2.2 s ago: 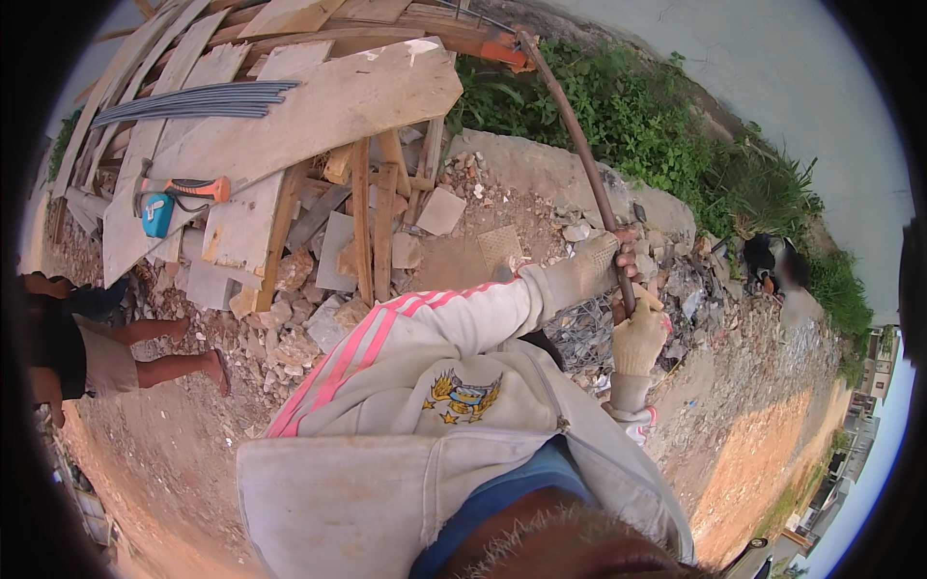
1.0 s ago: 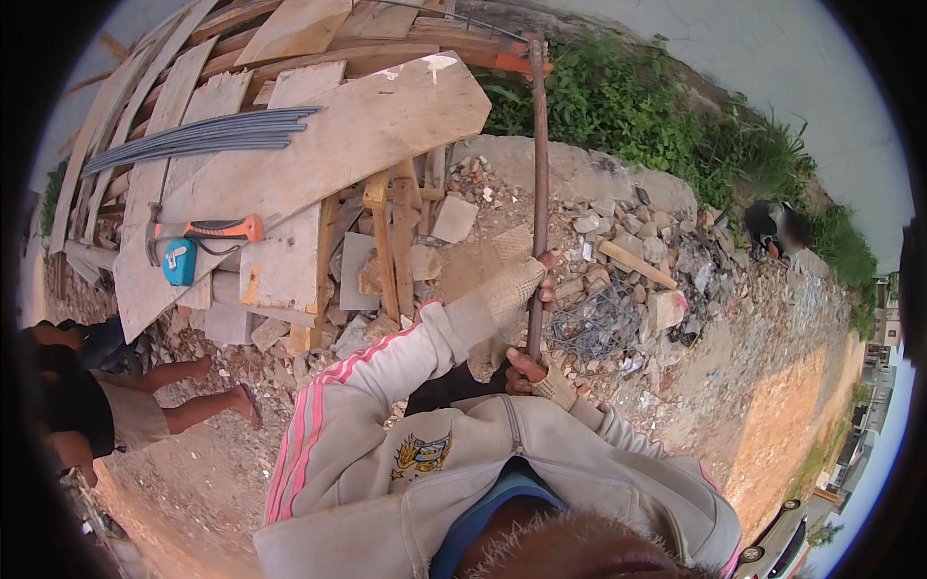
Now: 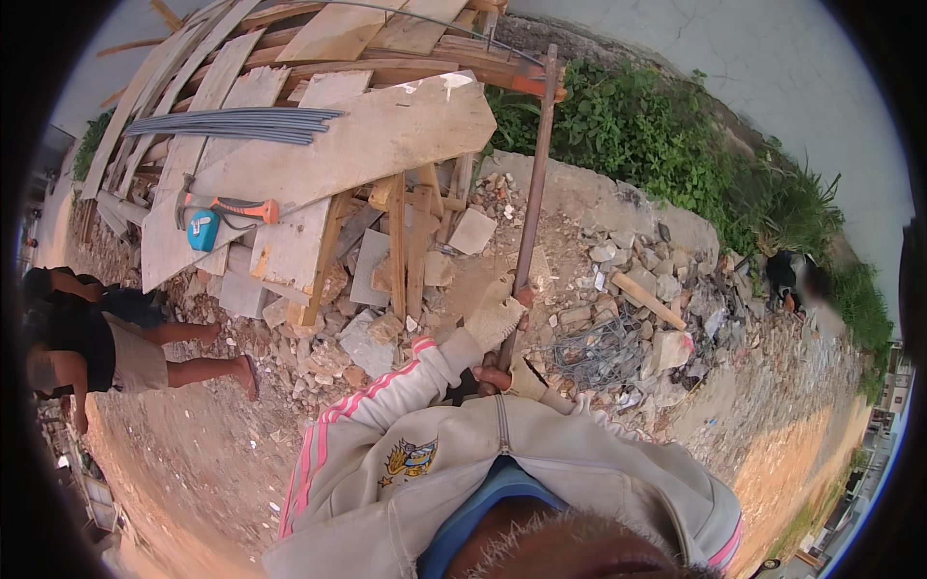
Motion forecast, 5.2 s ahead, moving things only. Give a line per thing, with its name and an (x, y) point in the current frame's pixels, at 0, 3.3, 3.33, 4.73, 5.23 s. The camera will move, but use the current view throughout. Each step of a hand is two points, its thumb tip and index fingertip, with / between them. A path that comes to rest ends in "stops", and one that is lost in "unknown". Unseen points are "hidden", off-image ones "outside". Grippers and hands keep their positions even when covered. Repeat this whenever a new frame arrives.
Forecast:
rusty rebar bending lever: (535, 203) (653, 141) (657, 138) (670, 137) (674, 150)
hooked steel rebar rod: (413, 14) (533, 48) (535, 51) (524, 73) (522, 81)
left hand: (534, 289)/(527, 296) (459, 9)/(471, 13) (460, 11)/(474, 15) (459, 42)/(428, 29) (469, 40)/(429, 28)
right hand: (474, 366)/(484, 376) (649, 155)/(652, 155) (653, 150)/(656, 150) (665, 156)/(671, 164) (667, 165)/(674, 178)

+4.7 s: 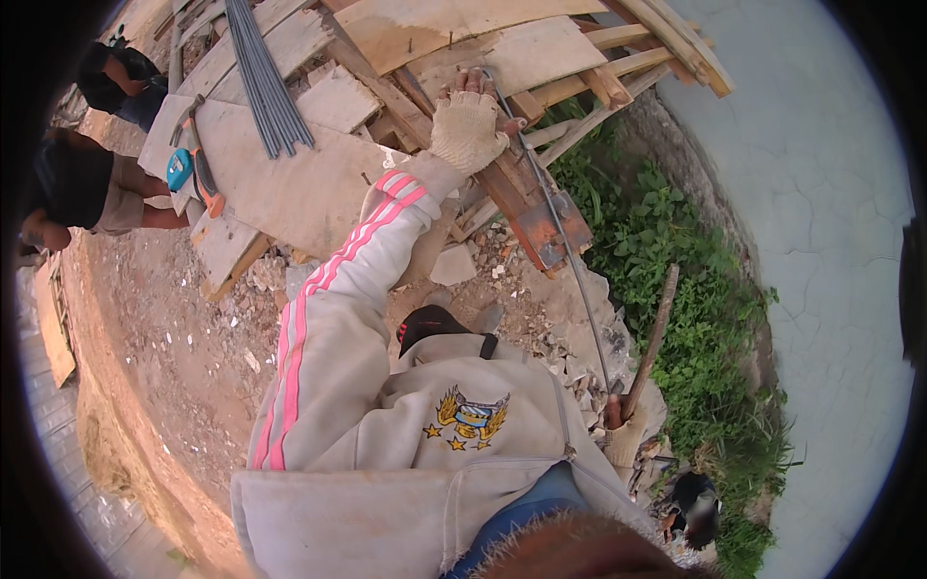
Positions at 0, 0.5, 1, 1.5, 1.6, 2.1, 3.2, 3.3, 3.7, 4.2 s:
rusty rebar bending lever: (639, 384) (628, 399) (631, 396) (635, 404) (633, 404) (635, 401) (655, 402) (651, 392) (658, 328) (667, 286)
hooked steel rebar rod: (552, 210) (550, 206) (551, 200) (567, 214) (566, 214) (566, 216) (571, 246) (569, 242) (564, 241) (558, 233)
left hand: (508, 124)/(487, 85) (528, 125)/(497, 80) (535, 134)/(498, 80) (547, 135)/(512, 78) (545, 136)/(511, 79) (541, 139)/(507, 78) (531, 134)/(501, 73) (530, 135)/(495, 90) (529, 134)/(487, 100) (528, 133)/(487, 92)
right hand: (611, 397)/(613, 404) (601, 409)/(600, 419) (602, 409)/(602, 421) (609, 406)/(613, 417) (611, 403)/(611, 417) (613, 403)/(613, 415) (639, 408)/(649, 409) (637, 400)/(648, 397) (655, 342)/(669, 338) (673, 292)/(680, 291)

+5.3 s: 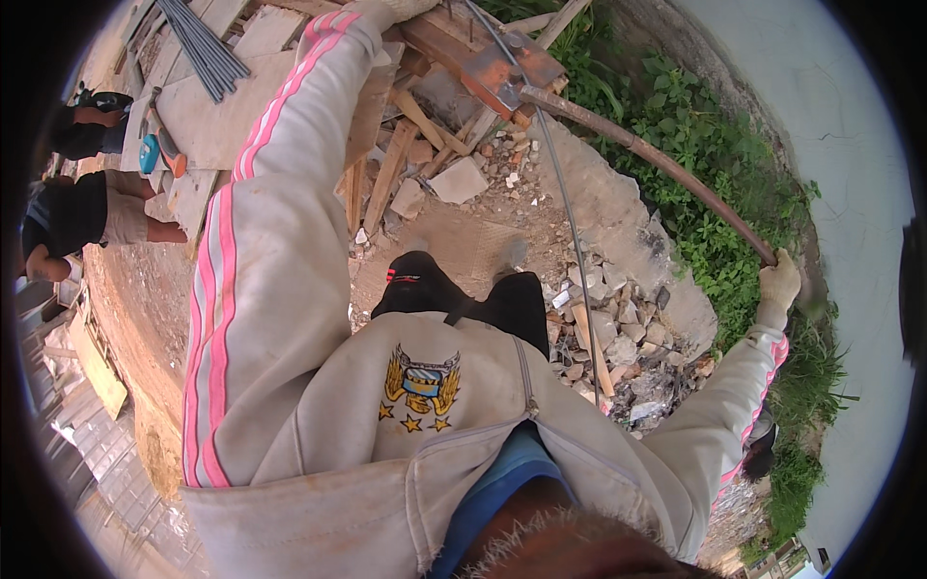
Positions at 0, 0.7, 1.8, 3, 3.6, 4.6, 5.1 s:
rusty rebar bending lever: (672, 168) (661, 269) (597, 305) (556, 267) (402, 214) (526, 305) (646, 187)
hooked steel rebar rod: (537, 109) (567, 118) (564, 116) (563, 97) (526, 82) (497, 7) (476, 14)
left hand: outside outside outside (480, 2)/outside outside (303, 35)/(312, 22) (316, 95)/(319, 84)
right hand: (773, 266)/(776, 254) (643, 422)/(655, 416) (521, 445)/(529, 447) (503, 365)/(517, 382) (364, 212)/(384, 208) (480, 291)/(496, 294) (611, 200)/(625, 216)

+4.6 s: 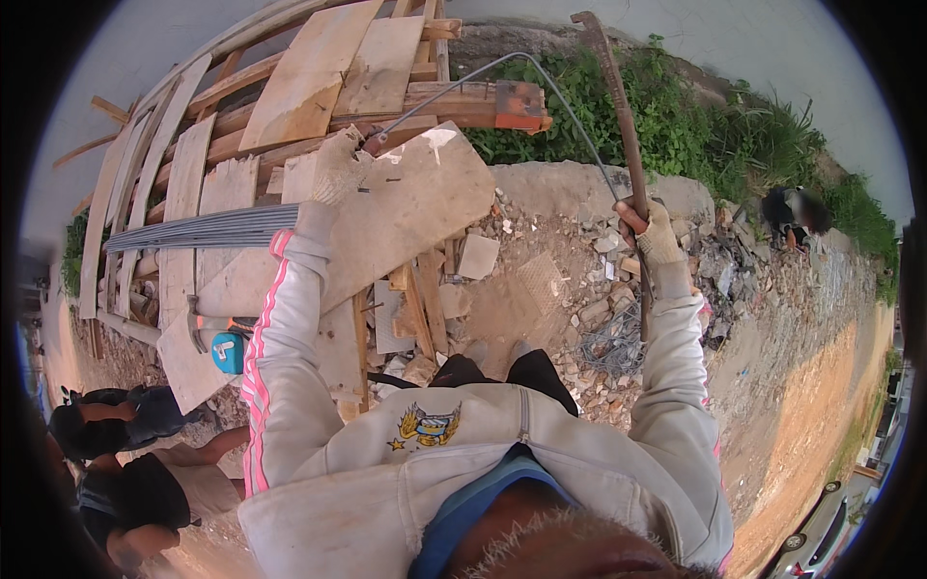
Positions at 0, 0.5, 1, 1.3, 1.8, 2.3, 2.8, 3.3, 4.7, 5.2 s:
rusty rebar bending lever: (639, 188) (617, 106) (587, 107) (587, 106) (587, 106) (591, 110) (593, 106) (643, 117) (599, 90) (599, 96)
hooked steel rebar rod: (527, 56) (490, 77) (478, 84) (477, 85) (476, 82) (472, 84) (470, 86) (466, 90) stops
left hand: (376, 144)/(371, 136) (409, 187)/(403, 181) (406, 205)/(401, 200) (412, 185)/(404, 180) (419, 172)/(410, 167) (435, 136)/(422, 126) (460, 103)/(445, 98) (450, 105)/(437, 103) (450, 113)/(444, 107) (443, 113)/(437, 110)
right hand: (617, 203)/(619, 208) (612, 124)/(621, 128) (593, 127)/(601, 132) (593, 127)/(602, 134) (593, 129)/(601, 135) (593, 129)/(602, 138) (596, 128)/(603, 135) (644, 129)/(653, 130) (633, 79)/(627, 76) (660, 79)/(653, 72)

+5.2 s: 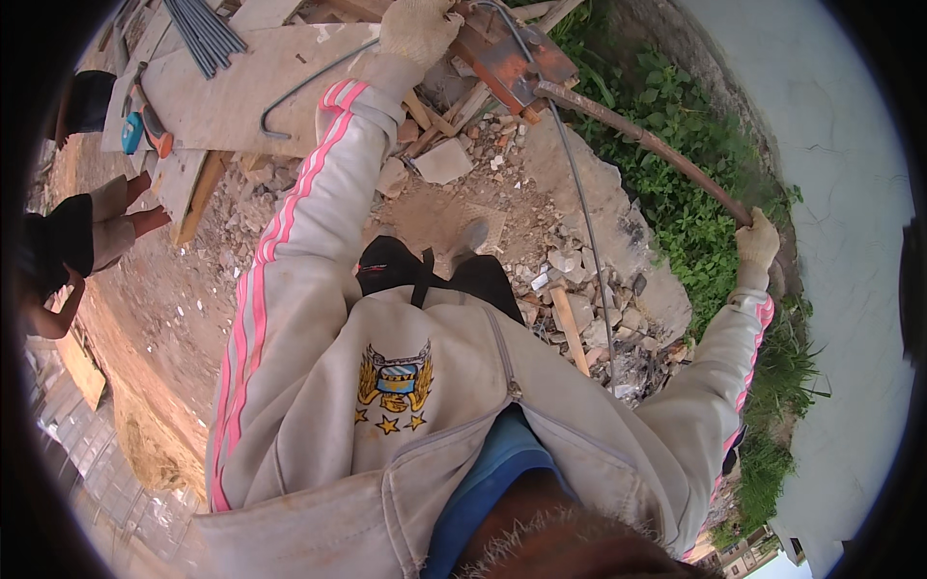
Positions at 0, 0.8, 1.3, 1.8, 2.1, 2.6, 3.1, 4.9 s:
rusty rebar bending lever: (678, 159) (666, 224) (641, 234) (609, 255) (602, 255) (587, 242) (569, 246) (489, 278)
hooked steel rebar rod: (503, 12) (521, 33) (466, 72) (411, 43) (431, 49) (461, 48) (448, 43) (378, 61)
left hand: (451, 13)/(448, 6) (445, 11)/outside (337, 161)/(322, 111) (345, 189)/(339, 124) (338, 200)/(331, 131) (341, 207)/(324, 126) (341, 212)/(325, 127) (312, 166)/(318, 146)
right hand: (748, 223)/(751, 210) (683, 317)/(692, 308) (632, 349)/(642, 346) (576, 364)/(589, 365) (571, 360)/(583, 367) (568, 352)/(573, 354) (543, 355)/(553, 353) (459, 346)/(476, 356)

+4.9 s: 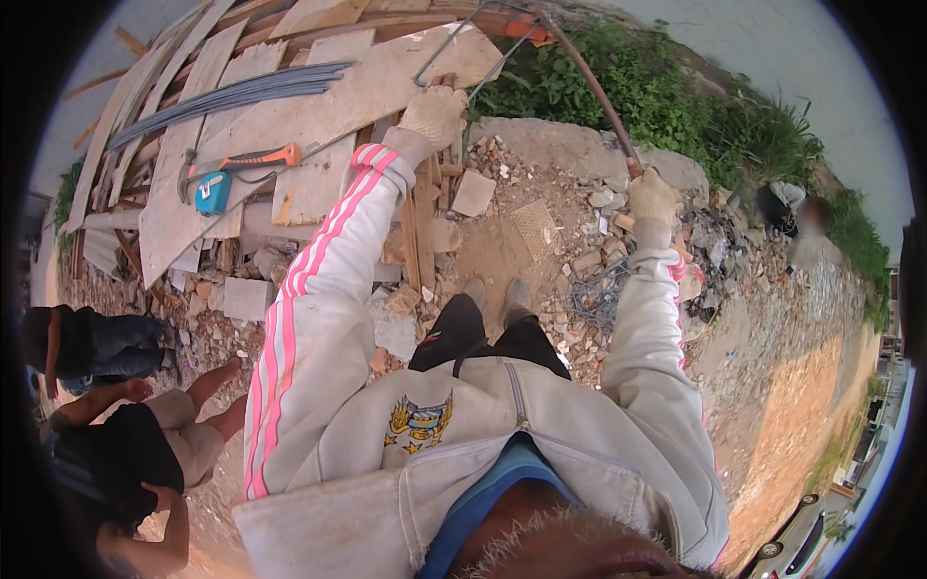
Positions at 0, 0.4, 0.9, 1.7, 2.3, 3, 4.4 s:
rusty rebar bending lever: (608, 110) (603, 107) (610, 104) (663, 83) (686, 12) outside outside
hooked steel rebar rod: (500, 6) outside outside outside outside outside outside
left hand: (459, 116)/(457, 99) (455, 119)/(452, 102) (438, 102)/(438, 87) outside outside outside outside
right hand: (634, 160)/(644, 181) (632, 167)/(641, 185) (638, 168)/(648, 170) (629, 93)/(626, 112) (651, 9)/(650, 27) outside outside

